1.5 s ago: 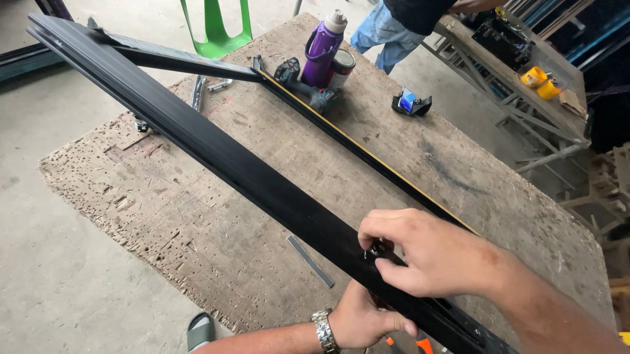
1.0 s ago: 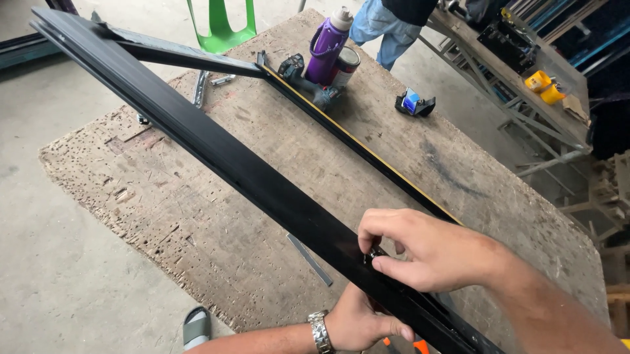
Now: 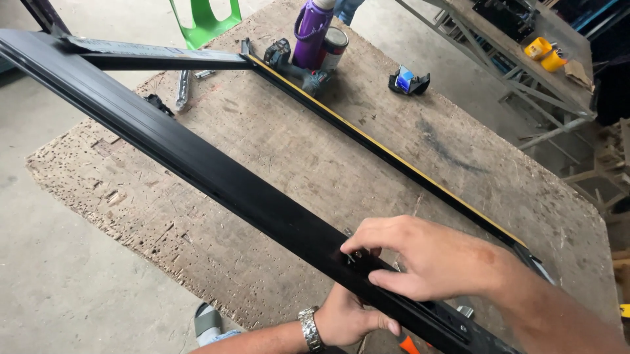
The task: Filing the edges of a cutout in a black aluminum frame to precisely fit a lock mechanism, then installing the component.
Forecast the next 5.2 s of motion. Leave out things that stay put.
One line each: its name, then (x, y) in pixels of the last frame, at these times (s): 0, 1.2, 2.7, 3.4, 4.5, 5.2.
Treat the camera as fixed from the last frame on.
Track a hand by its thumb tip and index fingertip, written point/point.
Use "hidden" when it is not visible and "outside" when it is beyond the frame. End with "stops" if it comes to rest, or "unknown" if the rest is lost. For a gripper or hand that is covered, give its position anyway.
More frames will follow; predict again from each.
black aluminum frame: (293, 226) (304, 240) (247, 307) stops
black lock mechanism: (406, 293) (405, 297) (373, 223) (383, 246) stops
flat metal file: hidden hidden (368, 260) (368, 260) outside outside
left hand: (396, 326)/(384, 254) (398, 328)/(388, 317) (274, 343)/outside (193, 258)/(160, 277) (208, 264)/(172, 278) (211, 260)/(170, 277)
right hand: (375, 277)/(343, 256) (379, 281)/(347, 245) (380, 240)/(385, 214) (367, 262)/(372, 251) outside/(331, 350) outside

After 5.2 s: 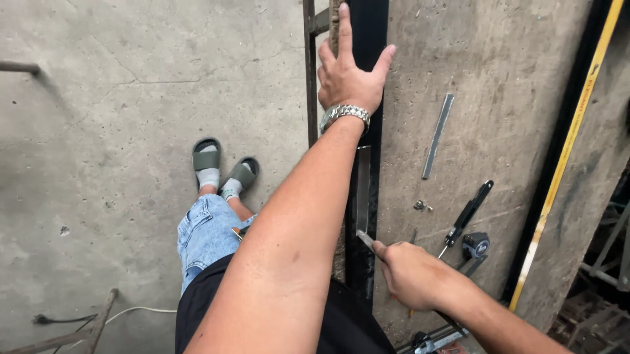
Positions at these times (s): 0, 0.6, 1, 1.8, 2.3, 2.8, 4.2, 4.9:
flat metal file: (399, 273) (405, 281) (404, 272) (400, 274) (404, 273) (408, 278) stops
right hand: (385, 260)/(378, 257) (396, 269)/(378, 247) (392, 265)/(375, 251) (383, 266)/(371, 255) (396, 273)/(378, 248) (393, 271)/(377, 252) (404, 275)/(374, 236) (398, 270)/(386, 253)

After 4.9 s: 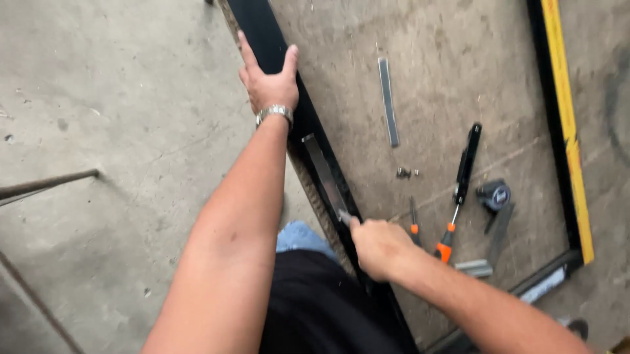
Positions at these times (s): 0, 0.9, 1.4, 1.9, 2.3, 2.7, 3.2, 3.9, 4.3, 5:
flat metal file: (378, 247) (377, 239) (378, 247) (375, 251) (375, 240) (372, 260) (383, 231) (384, 245) (380, 256) (341, 215)
left hand: (292, 48)/(238, 34) (292, 49)/(238, 36) (289, 50)/(233, 37) (292, 49)/(238, 35) (291, 50)/(238, 36) (292, 50)/(238, 36) (293, 50)/(239, 35) (293, 49)/(237, 33) (295, 52)/(241, 36) (276, 137)/(322, 117)
right hand: (367, 241)/(356, 229) (359, 229)/(357, 238) (357, 239)/(350, 236) (357, 244)/(348, 240) (356, 233)/(344, 225) (359, 245)/(346, 235) (362, 228)/(363, 237) (362, 235)/(354, 236) (361, 241)/(356, 239) (339, 220)/(328, 198)

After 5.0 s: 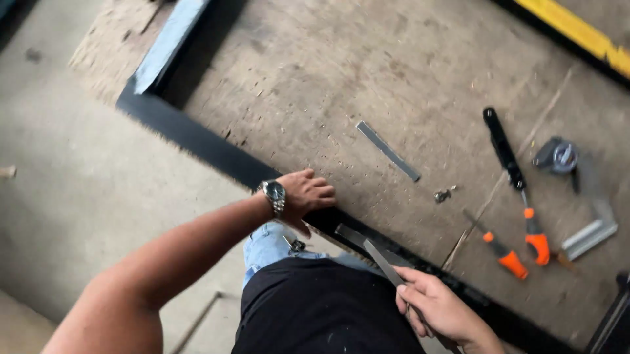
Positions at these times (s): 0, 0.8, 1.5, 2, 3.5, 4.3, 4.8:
flat metal file: (400, 281) (341, 272) (335, 273) (334, 274) (393, 324) (338, 279) (342, 279)
left hand: (312, 243)/(337, 201) (308, 229)/(340, 207) (307, 226)/(338, 205) (310, 231)/(341, 208) (313, 239)/(348, 188) (327, 240)/(357, 192) (333, 237)/(358, 189)
right hand: (399, 289)/(381, 269) (334, 241)/(338, 237) (327, 236)/(326, 230) (332, 252)/(317, 247) (388, 305)/(393, 290) (334, 243)/(337, 246) (339, 246)/(335, 258)

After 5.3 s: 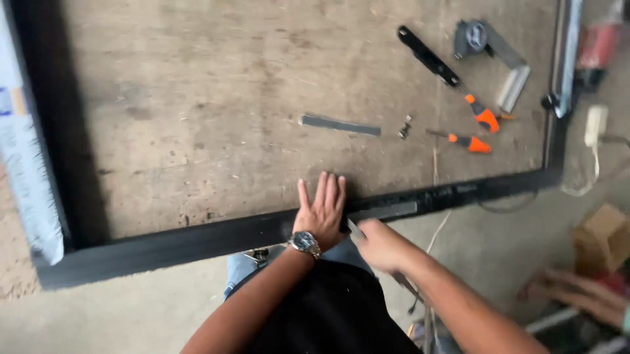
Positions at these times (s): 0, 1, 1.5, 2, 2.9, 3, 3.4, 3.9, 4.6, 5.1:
flat metal file: (382, 260) (376, 268) (421, 250) (414, 268) (382, 266) (382, 260) (381, 265) (379, 267) (444, 278) (423, 222)
left hand: (346, 231)/(343, 180) (343, 229)/(344, 179) (322, 189)/(321, 190) (350, 212)/(340, 189) (342, 233)/(347, 185) (341, 233)/(347, 183) (341, 233)/(347, 182) (343, 236)/(349, 184) (338, 235)/(348, 186) (256, 218)/(183, 233)
right hand: (353, 237)/(352, 242) (356, 248)/(359, 256) (406, 229)/(399, 216) (405, 261)/(396, 244) (365, 239)/(353, 232) (365, 238)/(353, 237) (362, 239)/(348, 233) (365, 239)/(356, 236) (441, 268)/(446, 251) (418, 227)/(401, 214)

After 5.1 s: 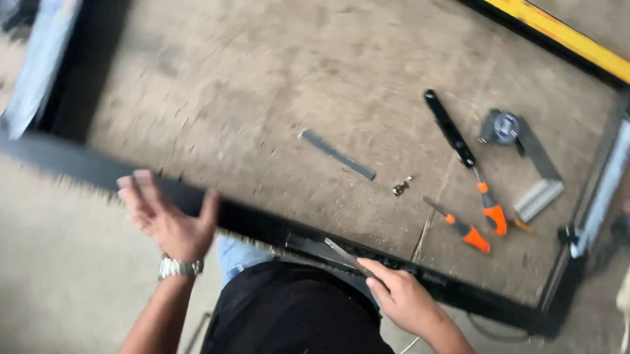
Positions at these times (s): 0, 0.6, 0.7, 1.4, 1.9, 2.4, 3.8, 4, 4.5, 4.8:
flat metal file: (378, 278) (371, 257) (365, 246) (391, 253) (357, 235) (391, 256) (418, 265) (401, 266) (365, 261) (363, 262)
left hand: (215, 195)/(141, 174) (235, 203)/(186, 224) (237, 203)/(187, 225) (235, 203)/(187, 226) (235, 196)/(187, 220) stops
right hand: (370, 281)/(360, 261) (361, 265)/(341, 250) (359, 250)/(337, 250) (393, 256)/(368, 249) (359, 238)/(335, 232) (392, 259)/(370, 253) (421, 271)/(399, 259) (405, 281)/(386, 252) (373, 279)/(357, 253) (373, 279)/(356, 258)

